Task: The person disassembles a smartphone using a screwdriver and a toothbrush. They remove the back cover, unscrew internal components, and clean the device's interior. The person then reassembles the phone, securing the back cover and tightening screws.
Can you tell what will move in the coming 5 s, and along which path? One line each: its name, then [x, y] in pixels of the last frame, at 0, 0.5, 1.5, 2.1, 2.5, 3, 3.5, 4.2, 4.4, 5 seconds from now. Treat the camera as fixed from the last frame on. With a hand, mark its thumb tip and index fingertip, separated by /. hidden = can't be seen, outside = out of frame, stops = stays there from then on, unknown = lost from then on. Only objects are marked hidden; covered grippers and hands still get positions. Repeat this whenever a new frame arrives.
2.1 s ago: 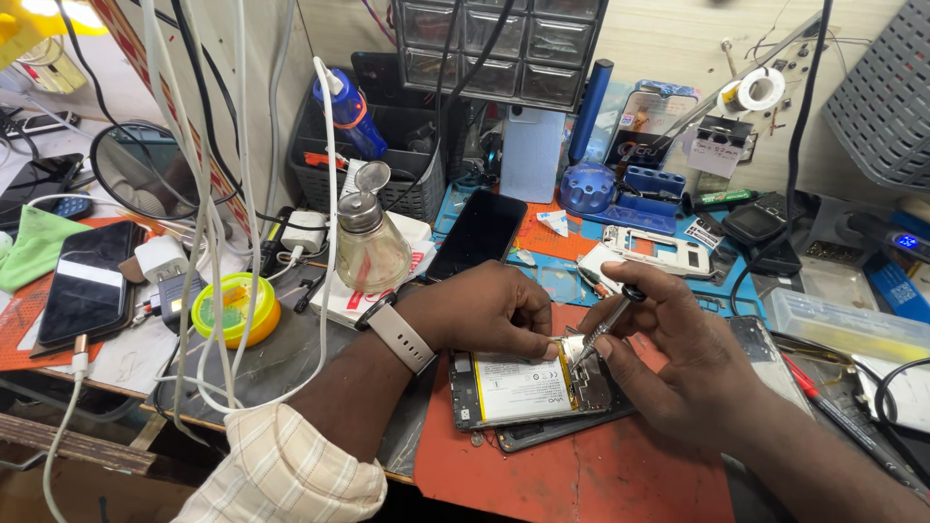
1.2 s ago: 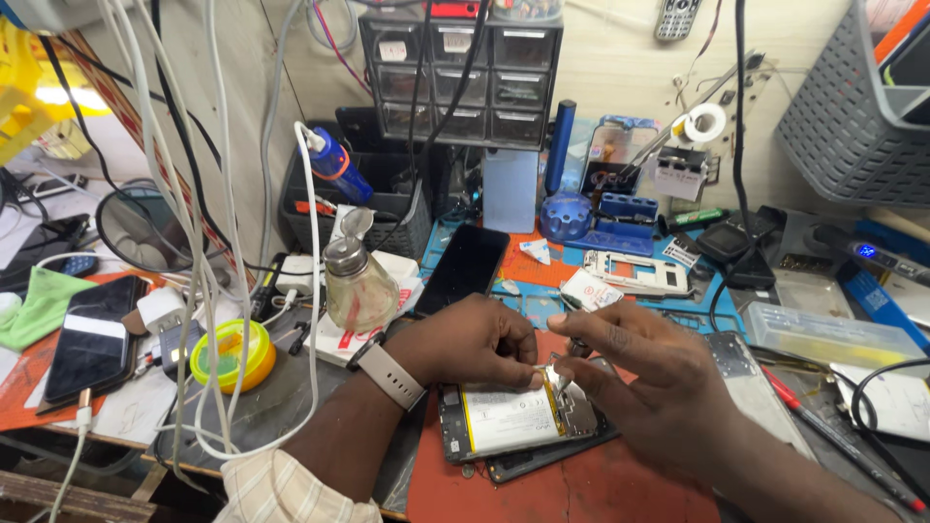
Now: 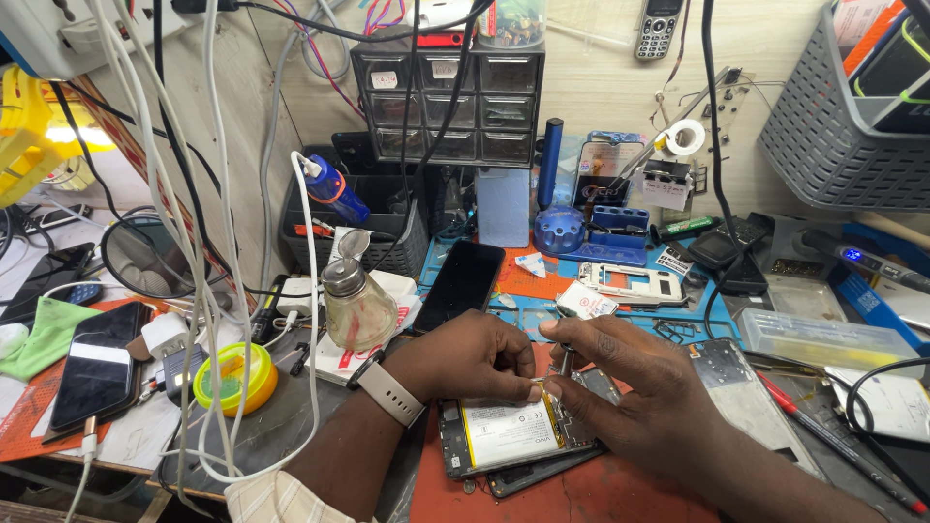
metal precision screwdriver: [567, 359] [573, 365] [567, 365] [565, 359] [566, 362] [588, 335] [658, 291] [617, 326] stops
opened smartphone with exposed battery: [517, 429] [518, 430] [518, 433] [516, 437] [515, 435] [525, 431] [557, 438] [547, 436] [539, 434] [538, 440]
left hand: [533, 405]/[518, 393] [536, 405]/[520, 394] [534, 404]/[522, 390] [535, 407]/[521, 389] [532, 402]/[528, 382] [544, 407]/[539, 393] [594, 400]/[599, 377] [565, 420]/[550, 383] [546, 430]/[531, 391] [542, 437]/[530, 386]
right hand: [554, 389]/[544, 326] [569, 380]/[552, 323] [572, 390]/[553, 314] [561, 399]/[551, 307] [565, 398]/[547, 312] [588, 366]/[595, 279] [642, 304]/[672, 237] [602, 347]/[601, 281] [611, 345]/[610, 279] [604, 345]/[610, 280]

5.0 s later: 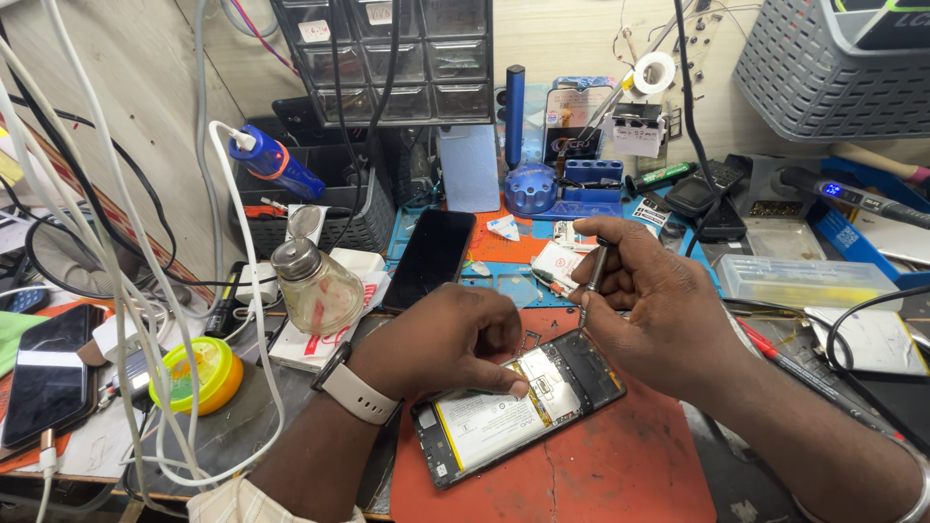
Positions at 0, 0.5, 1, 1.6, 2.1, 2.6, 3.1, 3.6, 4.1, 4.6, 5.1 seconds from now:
metal precision screwdriver: [594, 279] [606, 267] [570, 287] [557, 296] [546, 296] [550, 300] [554, 294] [569, 283] [564, 291] [572, 282] [565, 287]
left hand: [521, 402]/[506, 350] [553, 447]/[571, 351] [522, 406]/[528, 352] [523, 410]/[526, 356] [519, 408]/[525, 357] [517, 405]/[525, 356] [517, 408]/[526, 356] [525, 410]/[524, 350] [518, 414]/[515, 358] [524, 406]/[527, 345] [516, 408]/[509, 356]
right hand: [579, 301]/[581, 231] [595, 285]/[602, 216] [567, 313]/[554, 239] [550, 325]/[539, 252] [542, 325]/[526, 254] [554, 313]/[535, 249] [542, 325]/[541, 226] [565, 314]/[555, 224] [560, 316]/[548, 232] [567, 308]/[559, 226] [562, 316]/[551, 233]

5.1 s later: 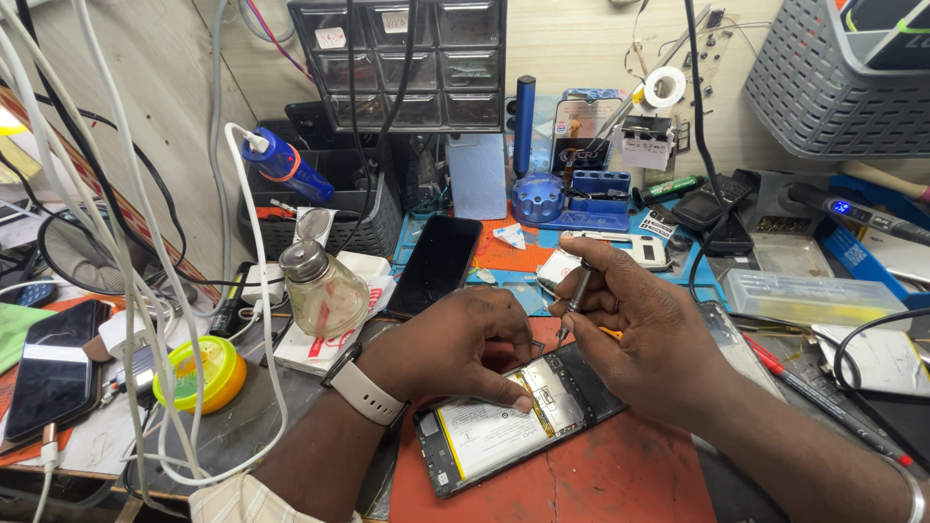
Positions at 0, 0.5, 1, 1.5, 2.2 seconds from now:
metal precision screwdriver: [577, 298] [577, 298] [575, 299] [578, 299] [578, 317]
right hand: [573, 326]/[564, 243] [572, 326]/[561, 246] [572, 326]/[561, 246] [573, 328]/[565, 245] [576, 342]/[553, 273]

